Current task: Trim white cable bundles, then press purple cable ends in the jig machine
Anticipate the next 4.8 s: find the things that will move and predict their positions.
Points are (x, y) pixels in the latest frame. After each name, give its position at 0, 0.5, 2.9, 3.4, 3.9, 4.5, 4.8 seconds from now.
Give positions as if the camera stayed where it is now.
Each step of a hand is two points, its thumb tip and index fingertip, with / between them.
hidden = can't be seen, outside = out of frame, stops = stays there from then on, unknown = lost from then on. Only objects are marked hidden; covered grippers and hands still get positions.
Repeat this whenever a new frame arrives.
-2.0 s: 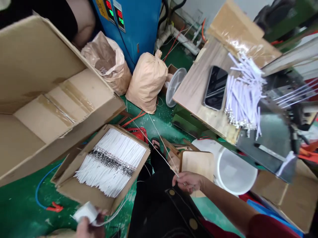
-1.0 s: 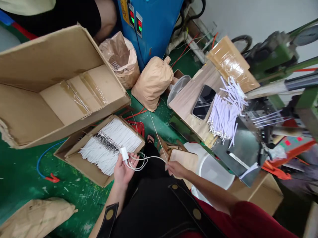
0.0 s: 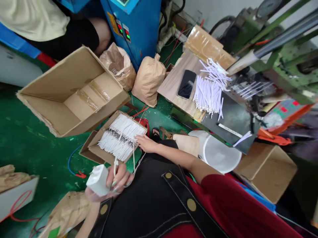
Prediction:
white charger adapter: (99, 180) (102, 171) (69, 140) (125, 125) (127, 156) (136, 162) (136, 160)
long white charging cable: (134, 162) (146, 156) (158, 159) (168, 123) (173, 171) (142, 149) (141, 150)
left hand: (105, 178)/(110, 184) (94, 183)/(108, 176) (63, 142)/(73, 141) (124, 122)/(130, 125) (129, 161)/(131, 154) (137, 167)/(140, 163) (138, 165)/(139, 164)
right hand: (142, 145)/(136, 143) (158, 144)/(161, 146) unknown

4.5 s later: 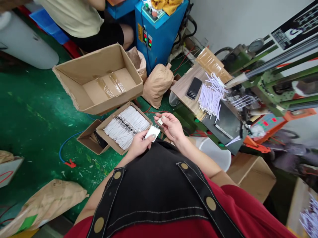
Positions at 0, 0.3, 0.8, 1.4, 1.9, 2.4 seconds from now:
white charger adapter: (153, 134) (153, 133) (153, 133) (147, 134) (87, 138) (116, 120)
long white charging cable: (160, 122) (160, 123) (158, 125) (151, 124) (155, 109) (137, 109)
left hand: (156, 135)/(154, 137) (156, 134)/(153, 138) (157, 135)/(154, 138) (148, 135)/(149, 140) (83, 141)/(91, 136) (115, 117)/(120, 121)
right hand: (161, 117)/(163, 116) (160, 117)/(162, 117) (157, 120)/(158, 119) (154, 125)/(147, 118) (174, 109)/(174, 111) (144, 105)/(140, 105)

